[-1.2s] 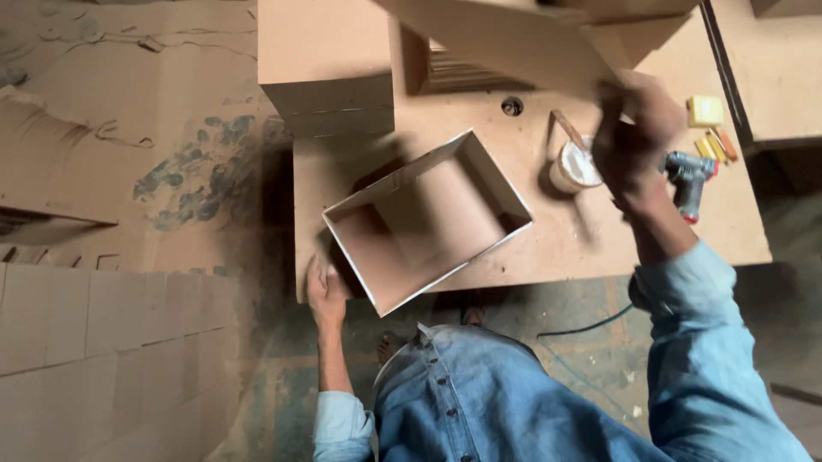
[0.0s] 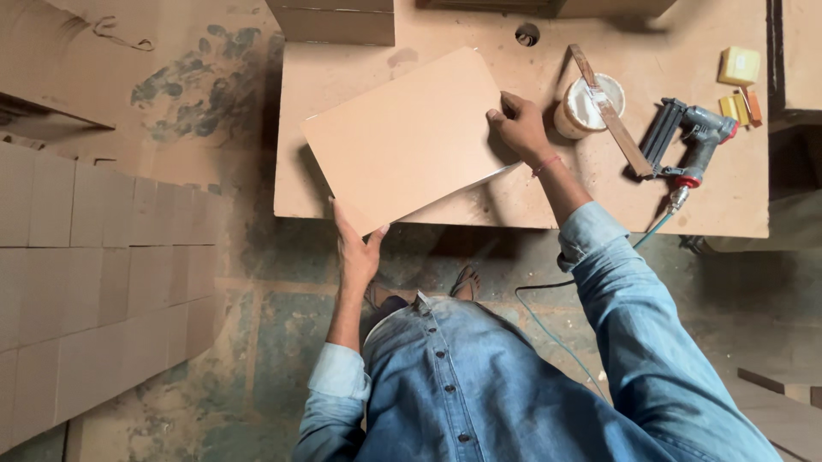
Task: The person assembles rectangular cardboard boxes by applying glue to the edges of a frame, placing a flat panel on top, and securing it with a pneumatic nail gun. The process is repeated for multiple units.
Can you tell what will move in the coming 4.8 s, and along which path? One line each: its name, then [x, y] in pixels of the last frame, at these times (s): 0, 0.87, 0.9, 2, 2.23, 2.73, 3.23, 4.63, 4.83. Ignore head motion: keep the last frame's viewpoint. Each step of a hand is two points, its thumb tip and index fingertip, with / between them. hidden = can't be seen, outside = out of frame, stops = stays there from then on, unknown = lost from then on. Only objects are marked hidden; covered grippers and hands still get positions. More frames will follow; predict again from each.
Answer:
flat brown rectangular panel: [405, 139] [409, 118] [403, 114] [309, 347] [355, 313] hidden hidden hidden hidden
left hand: [386, 223]/[331, 196] [336, 220]/[312, 192] [324, 221]/[305, 193] [240, 323]/[261, 296] [298, 338]/[320, 324] [357, 333]/[360, 343] [361, 255]/[331, 241] [378, 243]/[316, 166] [372, 234]/[318, 152]
right hand: [481, 106]/[484, 97] [510, 149]/[521, 124] [507, 154]/[516, 128] [376, 297]/[365, 300] [396, 291]/[391, 292] [433, 267]/[426, 272] unknown

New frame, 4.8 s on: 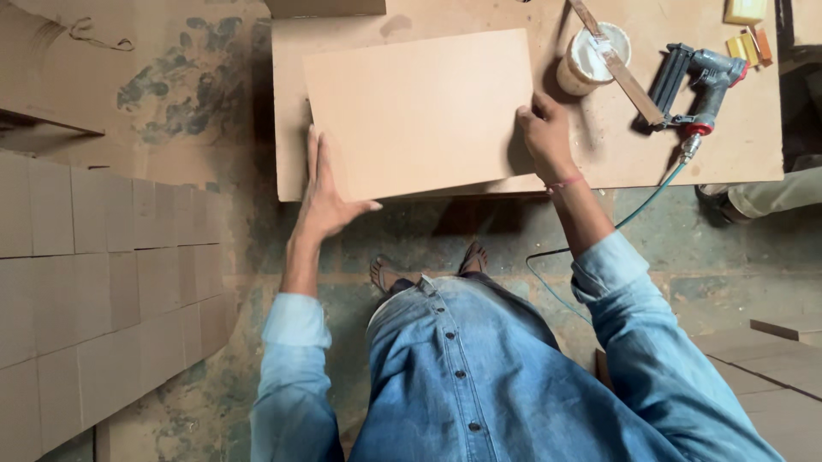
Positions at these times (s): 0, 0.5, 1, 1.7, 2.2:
flat brown rectangular panel: [421, 114] [417, 114] [418, 118] [441, 110] [440, 110]
open box frame with glued edges: hidden [432, 185] [429, 186] [450, 182] [454, 180]
left hand: [379, 210]/[318, 129] [380, 196]/[322, 118] [359, 190]/[330, 155] [379, 186]/[353, 153] [385, 180]/[359, 148]
right hand: [518, 100]/[514, 83] [489, 107]/[498, 99] [520, 170]/[525, 154] [546, 158]/[546, 145] [690, 115]/[691, 109]

